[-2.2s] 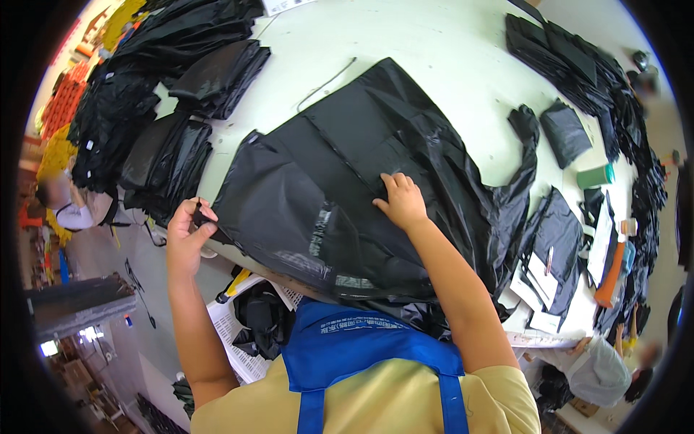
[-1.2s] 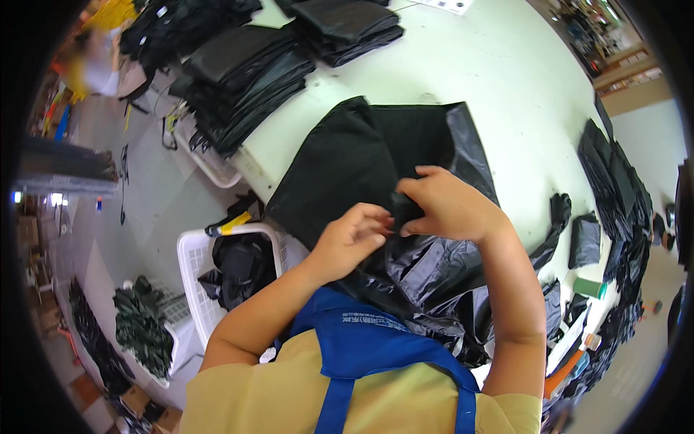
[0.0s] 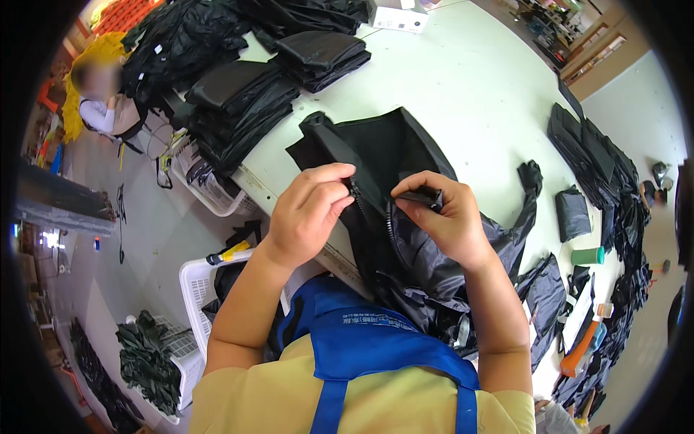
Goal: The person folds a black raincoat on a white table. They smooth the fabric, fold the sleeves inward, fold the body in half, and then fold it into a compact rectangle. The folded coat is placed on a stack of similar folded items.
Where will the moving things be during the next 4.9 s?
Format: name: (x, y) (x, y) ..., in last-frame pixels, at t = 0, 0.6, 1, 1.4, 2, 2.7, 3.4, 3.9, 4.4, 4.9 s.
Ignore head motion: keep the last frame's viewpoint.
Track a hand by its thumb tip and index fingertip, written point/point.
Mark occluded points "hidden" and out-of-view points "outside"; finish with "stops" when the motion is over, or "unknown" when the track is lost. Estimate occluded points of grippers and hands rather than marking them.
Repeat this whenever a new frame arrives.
black raincoat: (401, 217) (423, 230) (430, 236) (444, 241) (504, 231) (436, 248) (421, 250) (416, 245) (417, 255) (417, 253)
left hand: (347, 196)/(343, 191) (387, 220)/(385, 217) (404, 238)/(407, 234) (434, 197)/(424, 182) (558, 31)/(516, 33) (321, 139)/(309, 125) (417, 276)/(420, 272) (415, 268)/(414, 259) (304, 204)/(301, 202) (326, 197)/(331, 192)
right hand: (401, 208)/(399, 197) (411, 236)/(412, 218) (426, 235)/(426, 213) (459, 218)/(477, 195) (499, 282)/(494, 293) (460, 335)/(461, 336) (463, 323)/(458, 321) (479, 325)/(480, 326) (490, 303)/(510, 302) (403, 269)/(407, 265)

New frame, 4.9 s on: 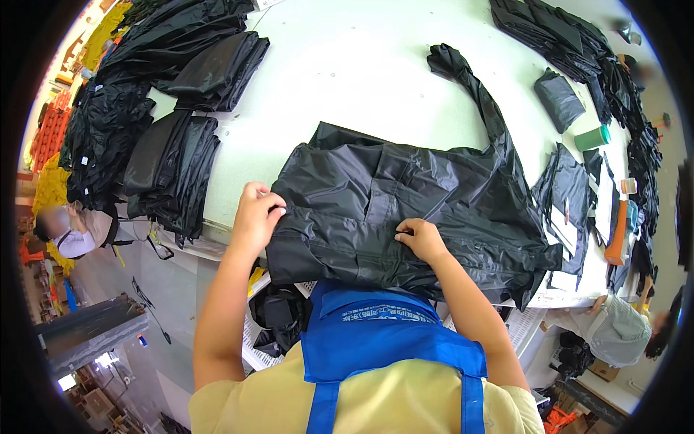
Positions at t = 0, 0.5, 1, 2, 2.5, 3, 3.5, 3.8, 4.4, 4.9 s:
black raincoat: (401, 217) (406, 218) (410, 214) (402, 216) (405, 227) (405, 226) (409, 232) (432, 228) (445, 240) (479, 181)
left hand: (280, 210)/(281, 203) (285, 222)/(283, 218) (275, 230)/(273, 221) (276, 175)/(272, 170) (318, 216)/(321, 200) (380, 278)/(396, 257) (385, 279)/(388, 277) (342, 250)/(342, 236) (228, 211)/(231, 144) outside
right hand: (397, 237)/(400, 231) (396, 239)/(403, 235) (410, 226)/(413, 219) (515, 140)/(510, 141) (564, 217)/(563, 212) (397, 229)/(399, 227) (436, 231)/(434, 222) (501, 203)/(514, 185) (559, 278)/(565, 256) (672, 174)/(669, 161)

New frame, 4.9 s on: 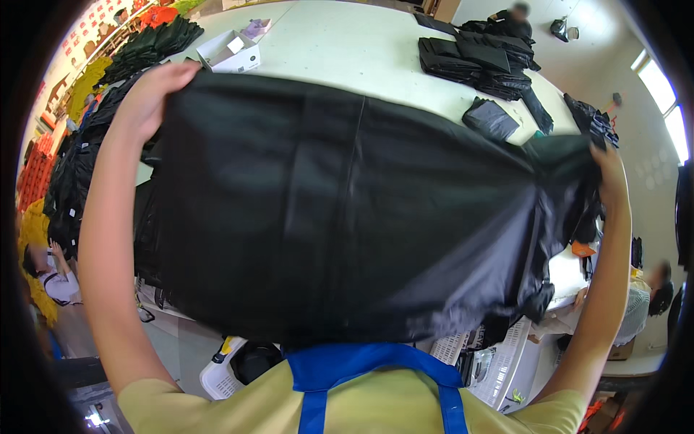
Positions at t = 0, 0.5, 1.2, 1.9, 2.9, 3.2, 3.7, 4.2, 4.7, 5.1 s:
black raincoat: (358, 212) (420, 2) (345, 200) (347, 201) (325, 209) (312, 204) (374, 207) (380, 192) (367, 201) (350, 205)
small thread snips: (514, 224) (514, 224) (514, 224) (514, 224) (514, 224) (514, 224) (514, 224) (509, 226) (429, 254) (424, 251)
left hand: (175, 60)/(185, 54) (75, 61)/(86, 44) (333, 275)/(345, 256) (356, 288)/(352, 281) (258, 243)/(250, 227) (277, 234)/(284, 214) (354, 247)/(357, 241) (405, 254)/(402, 238) (398, 250)/(395, 234) (382, 253)/(381, 239)

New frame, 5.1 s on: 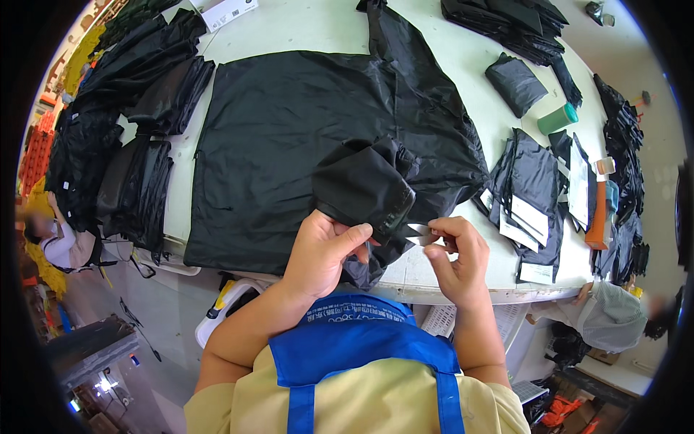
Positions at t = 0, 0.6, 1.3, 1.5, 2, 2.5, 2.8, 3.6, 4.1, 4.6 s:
black raincoat: (331, 163) (333, 170) (336, 165) (337, 167) (328, 164) (312, 163) (291, 168) (300, 168) (299, 170) (304, 171)
small thread snips: (423, 234) (404, 245) (483, 231) (420, 252) (484, 235) hidden hidden hidden hidden hidden
left hand: (368, 229)/(370, 209) (374, 234)/(375, 215) (376, 236)/(375, 211) (377, 238)/(378, 215) (342, 245)/(357, 204) (326, 276)/(316, 235) (276, 261)/(283, 249) (205, 208)/(196, 203) (185, 201)/(190, 211) (211, 242)/(197, 217)
right hand: (419, 249)/(431, 229) (403, 257)/(420, 241) (471, 236)/(478, 234) (408, 262)/(429, 247) (480, 234)/(489, 231) (346, 247)/(354, 232) (330, 244)/(330, 239) (359, 263)/(380, 215) (368, 266)/(381, 219) (412, 201)/(432, 181)

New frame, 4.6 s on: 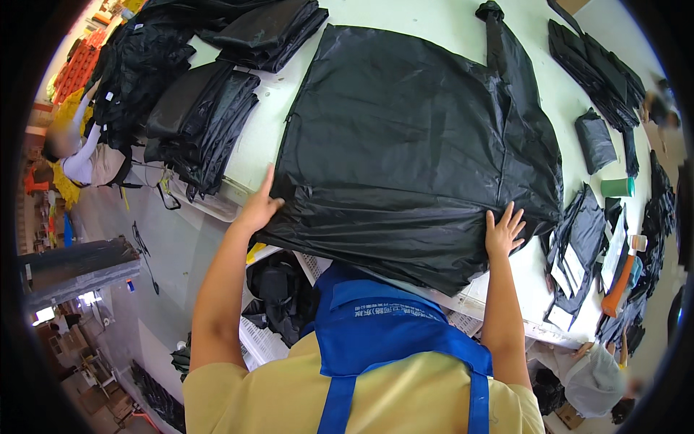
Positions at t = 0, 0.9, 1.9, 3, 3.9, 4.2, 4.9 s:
black raincoat: (407, 157) (408, 164) (429, 193) (455, 167) (439, 188) (440, 190) (433, 183)
left hand: (278, 200)/(267, 169) (272, 161)/(270, 158) (266, 178)/(255, 175) (484, 177)/(495, 153) (379, 120)/(385, 101) (475, 136)/(465, 118) (336, 94)/(317, 79)
right hand: (490, 218)/(512, 205) (488, 158)/(493, 162) (519, 269)/(519, 271) (565, 96)/(561, 87) (530, 229)/(530, 221) (529, 230)/(528, 226) (500, 221)/(507, 219)

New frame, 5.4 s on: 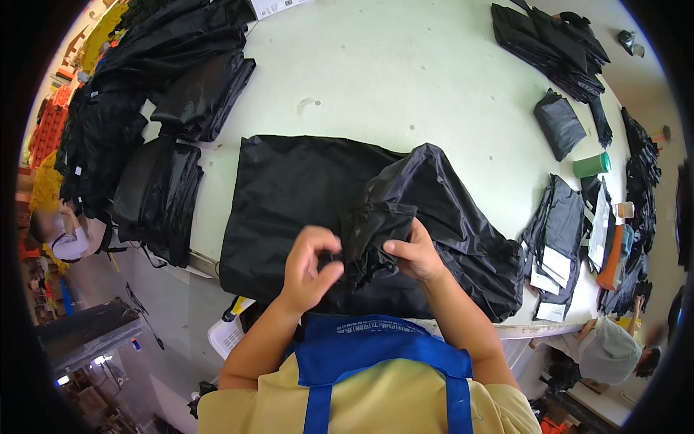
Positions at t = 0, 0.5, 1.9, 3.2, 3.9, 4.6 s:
black raincoat: (369, 228) (397, 250) (417, 266) (417, 272) stops
small thread snips: hidden hidden (514, 280) (455, 316) (467, 335) (470, 315)
left hand: (345, 268)/(339, 246) (402, 272)/(412, 262) (427, 300)/(437, 282) (426, 318)/(447, 302) (424, 326)/(450, 304) (422, 324)/(445, 305)
right hand: (382, 247)/(378, 214) (426, 289)/(433, 264) (510, 286)/(516, 265) (459, 324)/(463, 304) (458, 320)/(466, 312) (468, 326)/(485, 309)

